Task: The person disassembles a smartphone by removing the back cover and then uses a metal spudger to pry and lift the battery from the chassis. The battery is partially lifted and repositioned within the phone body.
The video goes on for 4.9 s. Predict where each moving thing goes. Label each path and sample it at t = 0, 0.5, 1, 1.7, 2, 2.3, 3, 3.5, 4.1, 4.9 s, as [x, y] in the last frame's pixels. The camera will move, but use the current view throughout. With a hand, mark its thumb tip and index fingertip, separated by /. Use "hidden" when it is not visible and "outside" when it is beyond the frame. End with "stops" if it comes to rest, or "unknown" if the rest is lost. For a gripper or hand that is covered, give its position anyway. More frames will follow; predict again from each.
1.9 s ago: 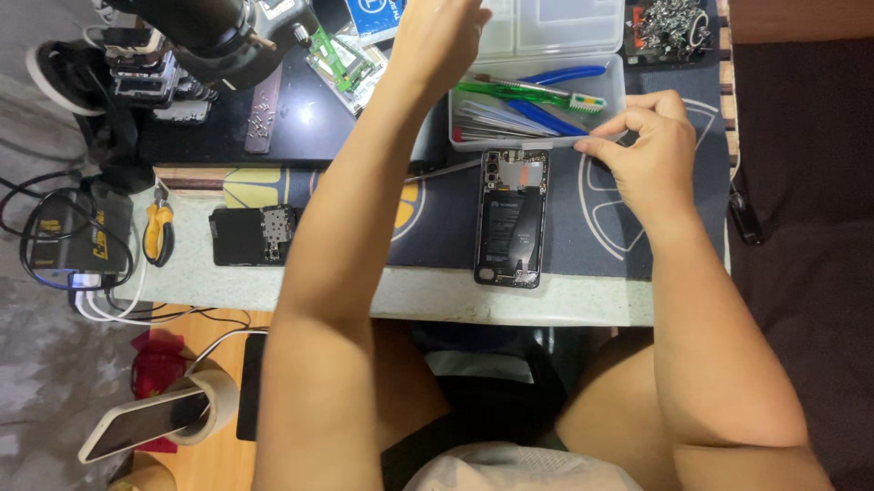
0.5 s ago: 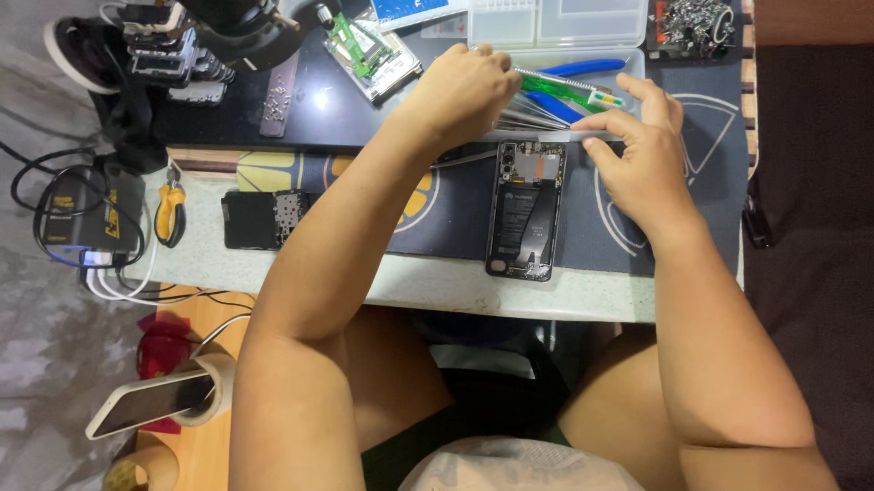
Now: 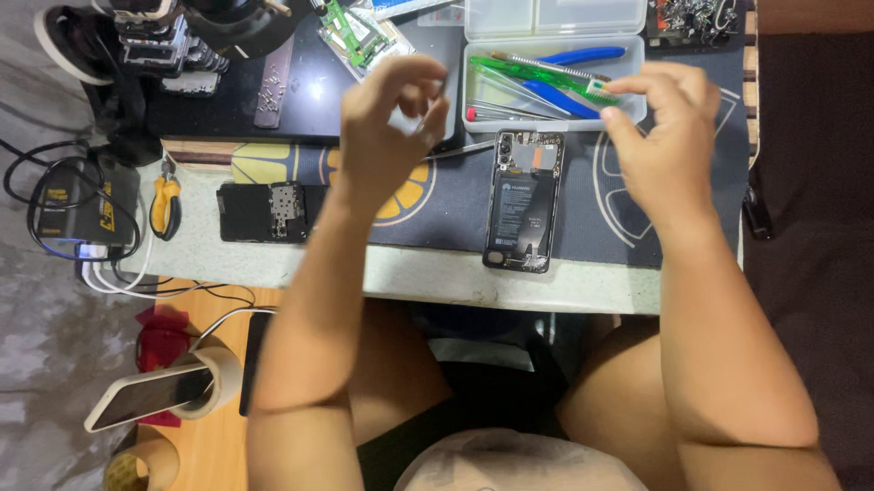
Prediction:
metal spudger: hidden [429, 180] [456, 188] [466, 182] [486, 187] [491, 189] [495, 198] [488, 204] [475, 205] [486, 190]
left hand: [441, 107]/[432, 78] [463, 177]/[468, 159] [471, 183]/[471, 170] [470, 185]/[469, 174] [487, 197]/[484, 185] [491, 203]/[488, 189] [496, 210]/[493, 200] [489, 213]/[487, 206] [454, 214]/[458, 206] [460, 207]/[477, 190]
right hand: [606, 121]/[609, 104] [557, 163]/[575, 136] [548, 173]/[570, 143] [545, 176]/[563, 141] [546, 177]/[564, 142] [548, 178]/[566, 144] [567, 167]/[562, 140] [561, 167]/[561, 141] [555, 174]/[561, 142] [553, 183]/[560, 142]

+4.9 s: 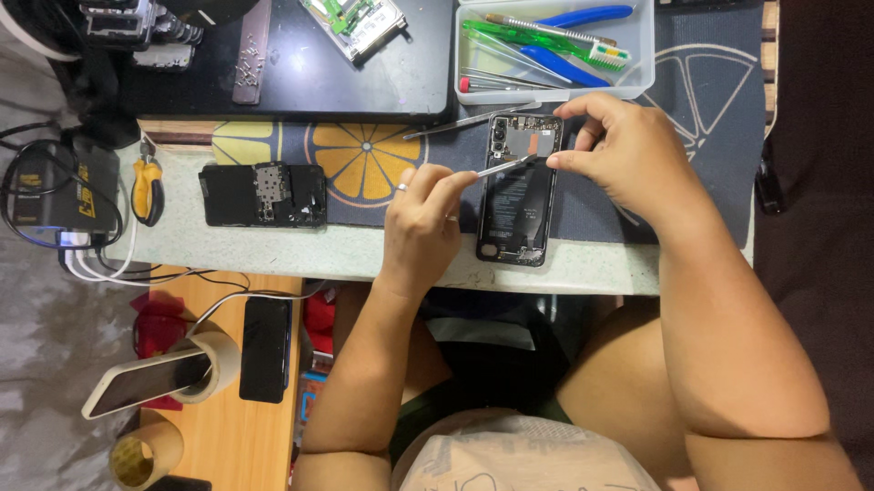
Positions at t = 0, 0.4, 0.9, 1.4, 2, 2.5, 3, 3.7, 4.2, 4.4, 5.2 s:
metal spudger: [481, 173] [479, 170] [481, 165] [480, 160] [487, 145] [491, 141] [491, 135] [490, 130] [455, 183] [467, 191] [475, 197]
left hand: [454, 193]/[471, 174] [452, 185]/[469, 171] [450, 177]/[469, 165] [452, 167]/[469, 158] [457, 143]/[480, 139] [463, 138]/[485, 138] [454, 134]/[484, 128] [446, 130]/[480, 122] [428, 191]/[443, 181] [441, 197]/[456, 185] [446, 207]/[466, 192]
right hand: [553, 164]/[560, 119] [553, 165]/[560, 121] [553, 165]/[560, 121] [554, 165]/[561, 121] [556, 164]/[562, 122] [557, 164]/[562, 122] [560, 164]/[557, 121] [561, 163]/[560, 120] [544, 195]/[531, 158] [544, 194]/[536, 155] [552, 180]/[550, 170]

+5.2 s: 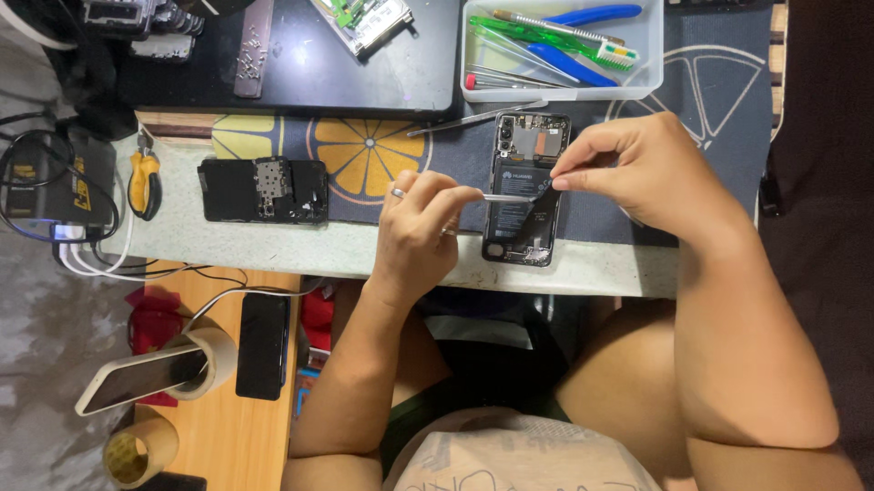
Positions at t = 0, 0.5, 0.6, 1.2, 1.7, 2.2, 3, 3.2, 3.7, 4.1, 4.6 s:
metal spudger: [483, 198] [458, 169] [465, 167] [486, 158] [493, 143] [500, 128] [471, 147] [472, 171] stops
left hand: [453, 207]/[475, 192] [440, 182]/[448, 168] [444, 184]/[454, 168] [456, 166]/[475, 154] [469, 137]/[486, 130] [468, 117]/[490, 120] [446, 152]/[461, 144] [443, 184]/[464, 169] [456, 178]/[467, 167] [456, 183]/[468, 170] [449, 187]/[469, 171]
right hand: [561, 181]/[559, 172] [555, 175]/[565, 167] stops

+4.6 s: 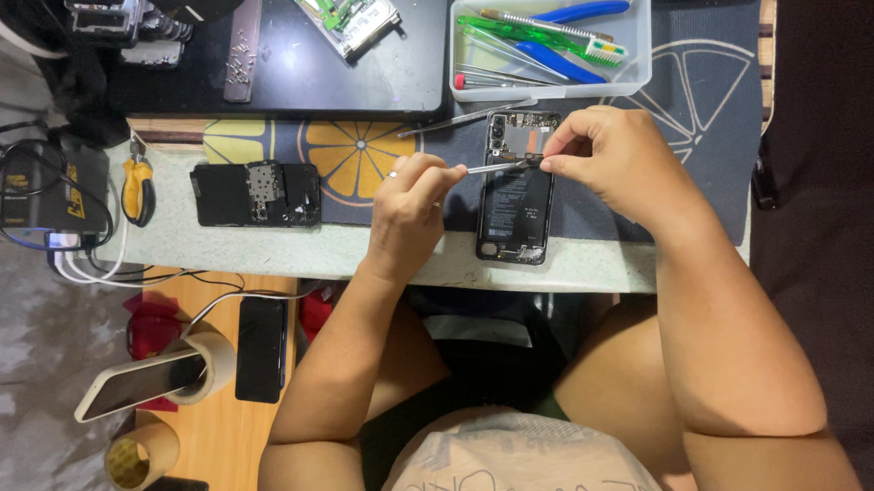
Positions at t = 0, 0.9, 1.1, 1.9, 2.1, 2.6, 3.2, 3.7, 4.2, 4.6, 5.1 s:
opened smartphone with exposed battery: [518, 187] [518, 187] [513, 188] [519, 187] [519, 188] [522, 190] [521, 190] [521, 189] [520, 179] [557, 82] [595, 86]
metal spudger: [470, 170] [387, 177] stops
left hand: [441, 186]/[460, 170] [369, 189]/[378, 178] [413, 193]/[410, 186] [504, 222]/[482, 191] [538, 251]/[509, 208] [507, 264]/[528, 254] [504, 270]/[528, 262] [504, 256]/[519, 242] [492, 227]/[483, 199] [475, 154]/[476, 113] [490, 134]/[485, 94]
right hand: [545, 165]/[551, 156] [541, 200]/[527, 153] [530, 190]/[548, 161] [554, 158]/[546, 147] [553, 152]/[541, 145] [558, 151]/[540, 146] [560, 151]/[544, 137] [541, 177]/[550, 143] [546, 178]/[563, 92] [566, 111]/[588, 62] [571, 128]/[582, 91]

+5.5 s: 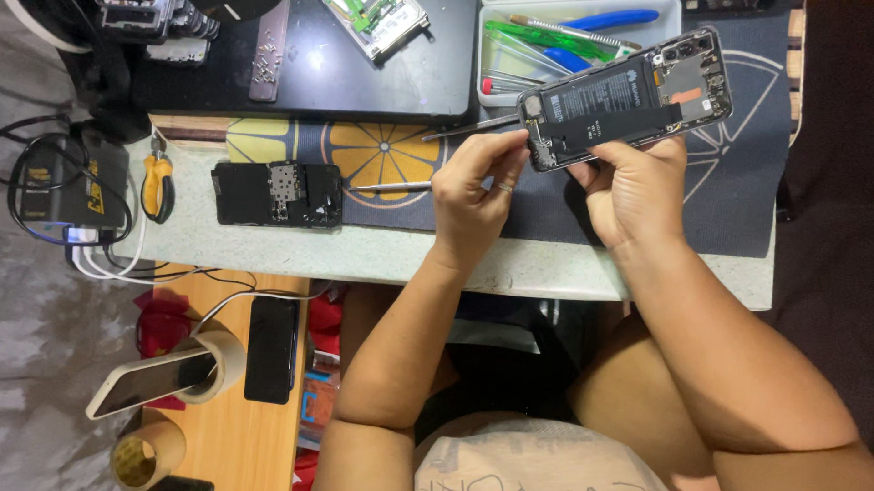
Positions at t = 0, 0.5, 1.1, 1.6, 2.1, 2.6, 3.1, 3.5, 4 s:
opened smartphone with exposed battery: [625, 101] [624, 99] [624, 95] [622, 100] [625, 97] [624, 103] [625, 107] [625, 106] [601, 79]
left hand: [525, 152]/[522, 132] [545, 178]/[546, 154] [452, 187]/[444, 186] [348, 274]/[349, 261] [486, 179]/[483, 147] [523, 151]/[514, 98] [528, 155]/[515, 101] [529, 155]/[516, 94] [522, 156]/[519, 130]
right hand: [590, 138]/[612, 97] [591, 138]/[609, 103] [591, 137]/[611, 94] [596, 137]/[605, 104] [596, 135]/[606, 105] [593, 136]/[605, 111] [589, 139]/[603, 112] [588, 138]/[602, 111] [617, 119]/[650, 70]

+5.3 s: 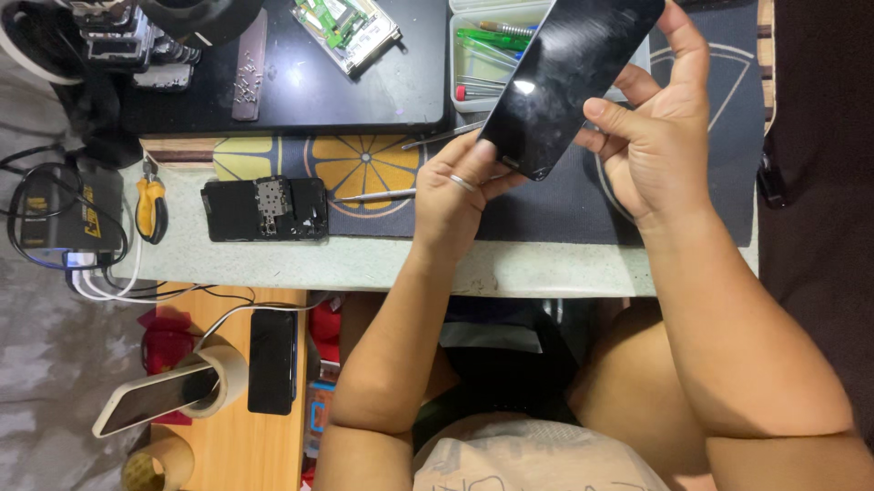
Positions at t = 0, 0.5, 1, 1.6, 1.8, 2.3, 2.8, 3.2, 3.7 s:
opened smartphone with exposed battery: [574, 71] [595, 95] [574, 161] [533, 203] [511, 206] [503, 212] [479, 205] stops
metal spudger: [395, 195] [395, 195] [395, 195] [395, 195] [395, 195] [396, 194] [370, 204] [389, 232] [387, 238]
left hand: [488, 148]/[506, 128] [495, 151]/[492, 110] [481, 171]/[475, 133] [456, 210]/[459, 180] [437, 215]/[439, 187] [393, 200]/[393, 177] [378, 203]/[369, 195] [407, 209]/[395, 215] [409, 216]/[398, 224]
right hand: [589, 96]/[662, 8] [682, 58]/[675, 10] [628, 130]/[622, 111] [558, 190]/[560, 161] [538, 198]/[539, 168] [510, 257]/[489, 181] [491, 247]/[467, 187] [464, 185]/[455, 136] [355, 11]/outside

